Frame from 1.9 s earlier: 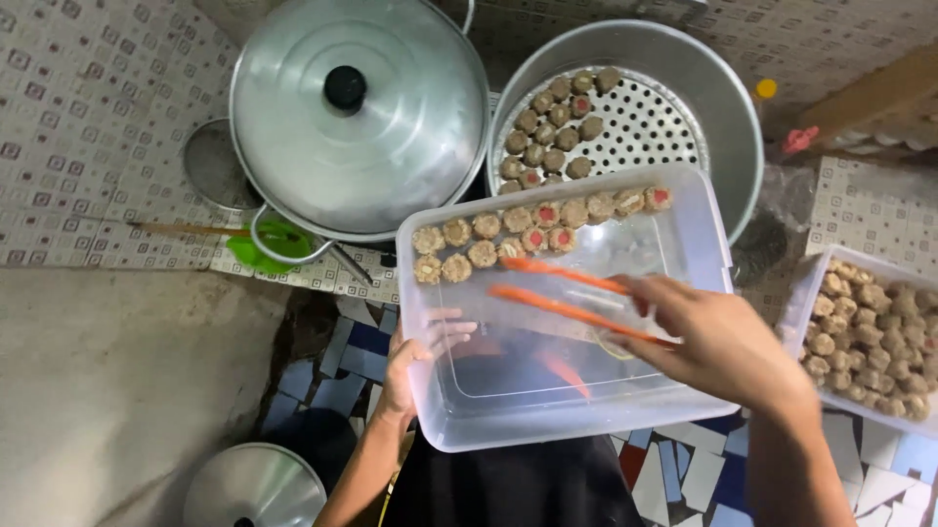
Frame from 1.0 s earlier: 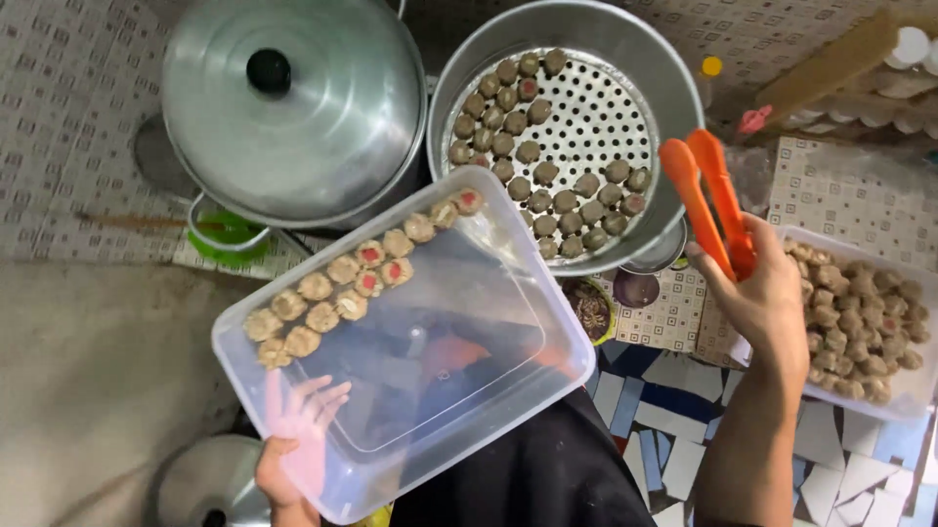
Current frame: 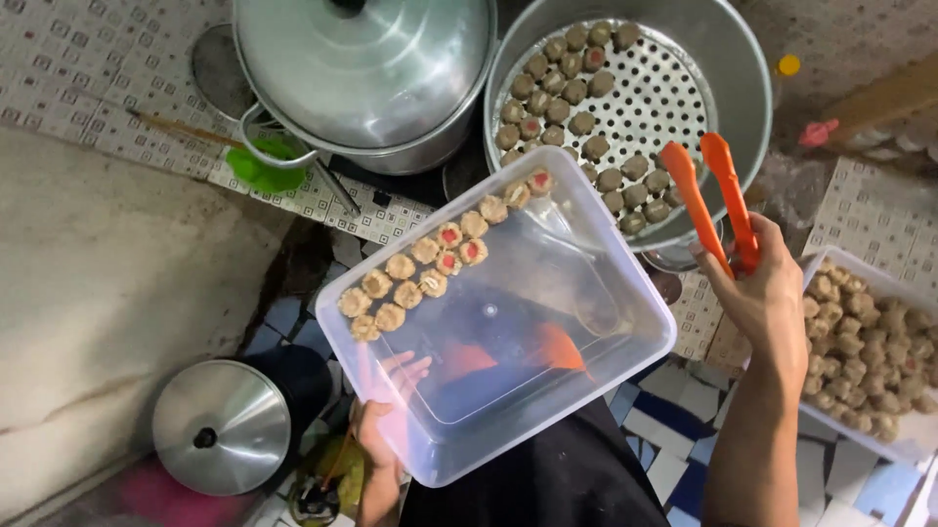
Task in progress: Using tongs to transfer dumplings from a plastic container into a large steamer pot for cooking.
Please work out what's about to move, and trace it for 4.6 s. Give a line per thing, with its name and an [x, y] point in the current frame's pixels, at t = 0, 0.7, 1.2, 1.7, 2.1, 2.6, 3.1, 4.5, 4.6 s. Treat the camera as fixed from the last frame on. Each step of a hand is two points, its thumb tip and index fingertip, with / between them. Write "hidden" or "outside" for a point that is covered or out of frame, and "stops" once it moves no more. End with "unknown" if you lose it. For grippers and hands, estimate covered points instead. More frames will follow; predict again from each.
clear plastic container: [495, 315] [517, 351] [533, 353] [520, 363] [514, 375] [550, 332] [547, 339] [554, 320] [553, 319]
orange tongs: [711, 205] [697, 126] [625, 138] [619, 135] [618, 135] [640, 128] [606, 260] [538, 362] [532, 379]
plain dumpling: hidden hidden hidden hidden hidden [598, 121] [544, 283] [522, 258] [520, 256]
left hand: [390, 408]/[401, 360] [475, 477]/[464, 421] [495, 479]/[480, 427] [463, 476]/[477, 445] [492, 511]/[475, 462] [502, 463]/[495, 423] [505, 469]/[492, 429] [498, 434]/[481, 414] [501, 432]/[478, 411]
right hand: [700, 250]/[739, 219] [705, 168]/[729, 121] [643, 157]/[648, 129] [639, 159]/[642, 130] [644, 155]/[640, 130] [659, 152]/[652, 128] [653, 270]/[612, 234] [579, 349]/[550, 337] [563, 360]/[541, 348]

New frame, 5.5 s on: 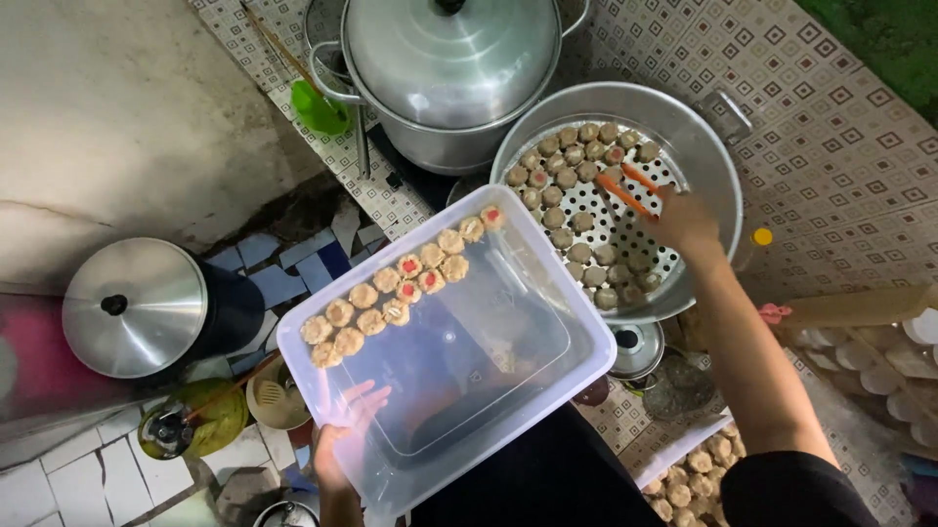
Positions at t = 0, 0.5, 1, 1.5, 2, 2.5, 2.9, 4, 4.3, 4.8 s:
clear plastic container: [446, 348] [456, 342] [460, 341] [452, 345] [446, 350] [451, 350] [459, 345] [471, 333] [472, 332] [467, 340]
orange tongs: [630, 190] [649, 171] [513, 255] [515, 262] [652, 158] [659, 169] [681, 159] [377, 388] [393, 389] [498, 261]
plain dumpling: [611, 174] [611, 124] [469, 262] [465, 259] [478, 253] stops
plain dumpling: [646, 151] [646, 151] [646, 151] [646, 151] [645, 151] [643, 151] [659, 103] [333, 396] [354, 379] [350, 384]
left hand: [348, 428]/[366, 388] [349, 424]/[367, 389] [358, 426]/[361, 391] [351, 423]/[369, 390] [354, 433]/[367, 391] [358, 416]/[377, 392] [358, 427]/[374, 393] [373, 423]/[340, 380] [372, 427]/[334, 378] [358, 421]/[345, 383]
right hand: [640, 217]/[659, 201] [650, 192]/[649, 176] [544, 272]/[531, 232] [546, 289]/[553, 240] [655, 156]/[644, 135] [663, 191]/[673, 200] [672, 168]/[682, 171] [424, 400]/[400, 367] [437, 408]/[419, 364] [521, 312]/[503, 251]

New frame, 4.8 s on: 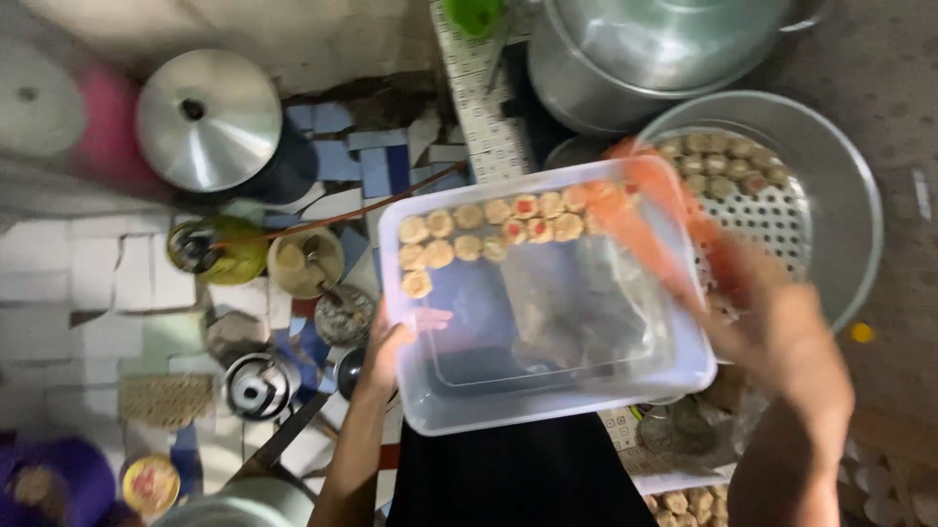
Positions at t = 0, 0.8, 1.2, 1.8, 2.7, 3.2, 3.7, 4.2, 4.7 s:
orange tongs: [667, 234] [784, 205] [818, 209] [688, 227] [791, 203] [745, 213] [798, 213] [589, 288] [596, 284]
red-topped dumpling: [753, 183] [758, 184] [814, 142] [624, 215] [618, 211] [620, 210] [630, 211] stops
plain dumpling: hidden hidden hidden [734, 185] [734, 185] [721, 184] [797, 151] [523, 271] [529, 253]
left hand: [413, 321]/[411, 280] [413, 330]/[406, 272] [412, 328]/[419, 279] [416, 327]/[411, 270] [411, 327]/[403, 259] [413, 326]/[406, 259] [419, 326]/[418, 264] [425, 315]/[406, 261] [421, 319]/[407, 264]
right hand: [667, 296]/[675, 226] [769, 211]/[783, 212] [819, 216]/[810, 218] [696, 256]/[708, 206] [792, 223]/[811, 233] [741, 239]/[760, 239] [801, 235]/[794, 226] [622, 325]/[617, 275] [619, 323]/[628, 279]

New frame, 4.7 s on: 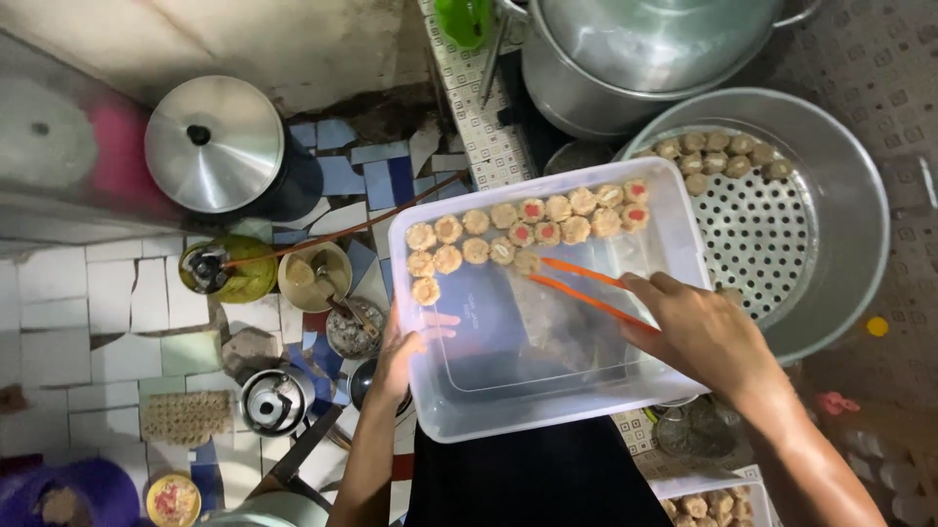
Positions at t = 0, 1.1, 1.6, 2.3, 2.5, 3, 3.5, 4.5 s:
clear plastic container: [551, 299] [503, 296] [535, 307] [558, 297] [561, 296] [553, 302] [534, 305] [557, 298]
orange tongs: [594, 290] [789, 196] [823, 191] [544, 297] [537, 296] [539, 320] [784, 196] [678, 268]
plain dumpling: [576, 230] [541, 228] [569, 225] [573, 227] stops
plain dumpling: [605, 222] [569, 222] [600, 217] [603, 220] stops
plain dumpling: [425, 291] [396, 286] [419, 283] stops
red-topped dumpling: [635, 217] [598, 216] [628, 211] [631, 214] [635, 213] [635, 215] [631, 212] [639, 213]
plain dumpling: [526, 262] [491, 257] [517, 256] [529, 254] [532, 254] [525, 255] [516, 255] [525, 254]
yellow-topped dumpling: [777, 170] [793, 168] [842, 103] [484, 280] [492, 274] stops
left hand: [422, 332]/[407, 278] [381, 291]/[421, 300] [420, 331]/[440, 317] [423, 328]/[405, 272] [425, 327]/[412, 273] [421, 330]/[415, 282] [416, 343]/[412, 282] [417, 324]/[412, 278]
right hand: [619, 328]/[625, 283] [776, 227]/[802, 221] [808, 219]/[828, 185] [565, 332]/[574, 279] [568, 342]/[567, 283] [570, 356]/[562, 301] [782, 226]/[802, 221] [722, 314]/[718, 255]

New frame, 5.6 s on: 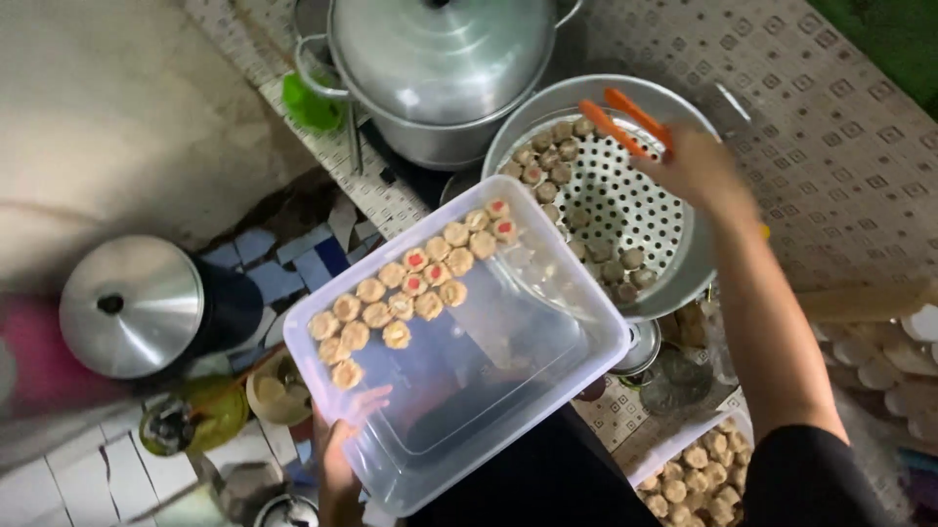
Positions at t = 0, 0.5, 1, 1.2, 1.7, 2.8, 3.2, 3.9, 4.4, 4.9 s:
clear plastic container: [454, 344] [450, 342] [462, 339] [467, 334] [476, 324] [461, 344] [465, 344] [471, 341] [469, 333] [462, 336]
orange tongs: [630, 126] [622, 147] [650, 157] [589, 218] [442, 352] [602, 112] [596, 151] [617, 167] [511, 276] [523, 279]
plain dumpling: hidden [604, 122] [613, 93] [507, 191] [374, 374] [374, 354] stops
plain dumpling: hidden hidden hidden hidden [574, 131] [574, 131] [584, 131] [562, 99] [464, 291] [469, 282]
left hand: [350, 417]/[343, 376] [339, 409]/[363, 378] [354, 416]/[340, 371] [355, 418]/[337, 367] [365, 413]/[334, 368] [346, 412]/[333, 369] [354, 413]/[332, 367] [351, 410]/[334, 364] [354, 409]/[330, 366] [350, 413]/[323, 370]
right hand: [630, 161]/[653, 157] [625, 170]/[642, 169] [646, 176]/[645, 160] [609, 253]/[585, 216] [477, 370]/[460, 336] [604, 146]/[621, 139] [593, 171]/[616, 178] [625, 183]/[611, 171] [536, 292]/[524, 256] [547, 293]/[535, 260]

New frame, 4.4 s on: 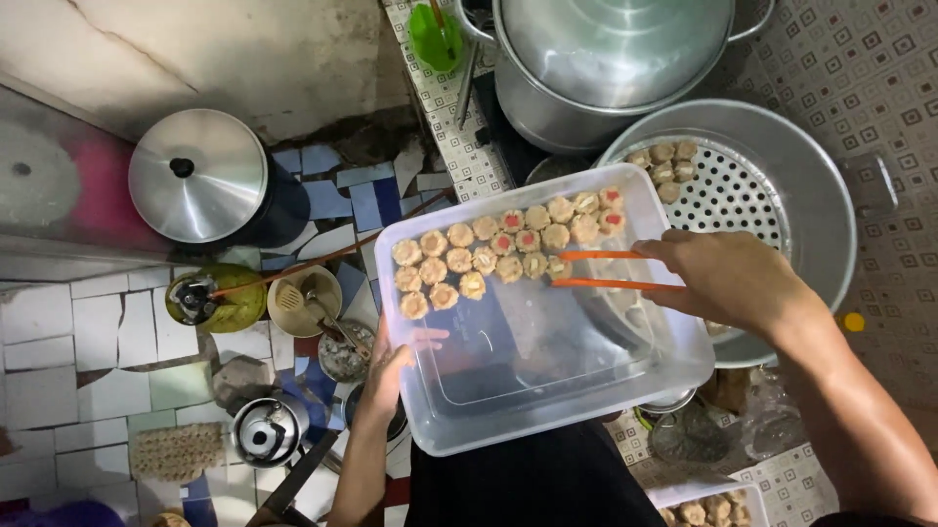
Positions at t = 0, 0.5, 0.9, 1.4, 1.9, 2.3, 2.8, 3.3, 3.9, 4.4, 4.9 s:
orange tongs: [616, 269] [628, 276] [760, 160] [705, 162] [714, 178] [734, 221] [649, 269] [740, 203] [711, 178] [761, 170] [480, 334]
plain dumpling: [684, 151] [684, 151] [690, 149] [695, 148] [690, 144] [662, 196] [598, 258] [589, 255] [587, 254] stops
plain dumpling: hidden hidden hidden hidden hidden hidden hidden hidden hidden [737, 96] [422, 337]
left hand: [411, 340]/[398, 292] [407, 342]/[390, 293] [407, 345]/[396, 295] [408, 360]/[394, 297] [409, 359]/[398, 299] [407, 347]/[400, 293] [409, 354]/[397, 294] [408, 352]/[404, 302] [411, 347]/[397, 299] [412, 347]/[390, 289] [417, 354]/[387, 290]
right hand: [640, 294]/[634, 255] [652, 298]/[645, 262] [764, 195]/[773, 212] [718, 186]/[699, 163] [709, 186]/[726, 182] [747, 257]/[732, 213] [671, 300]/[678, 252] [743, 240]/[774, 204] [705, 192]/[739, 201] [751, 176]/[746, 172] [513, 357]/[495, 313]

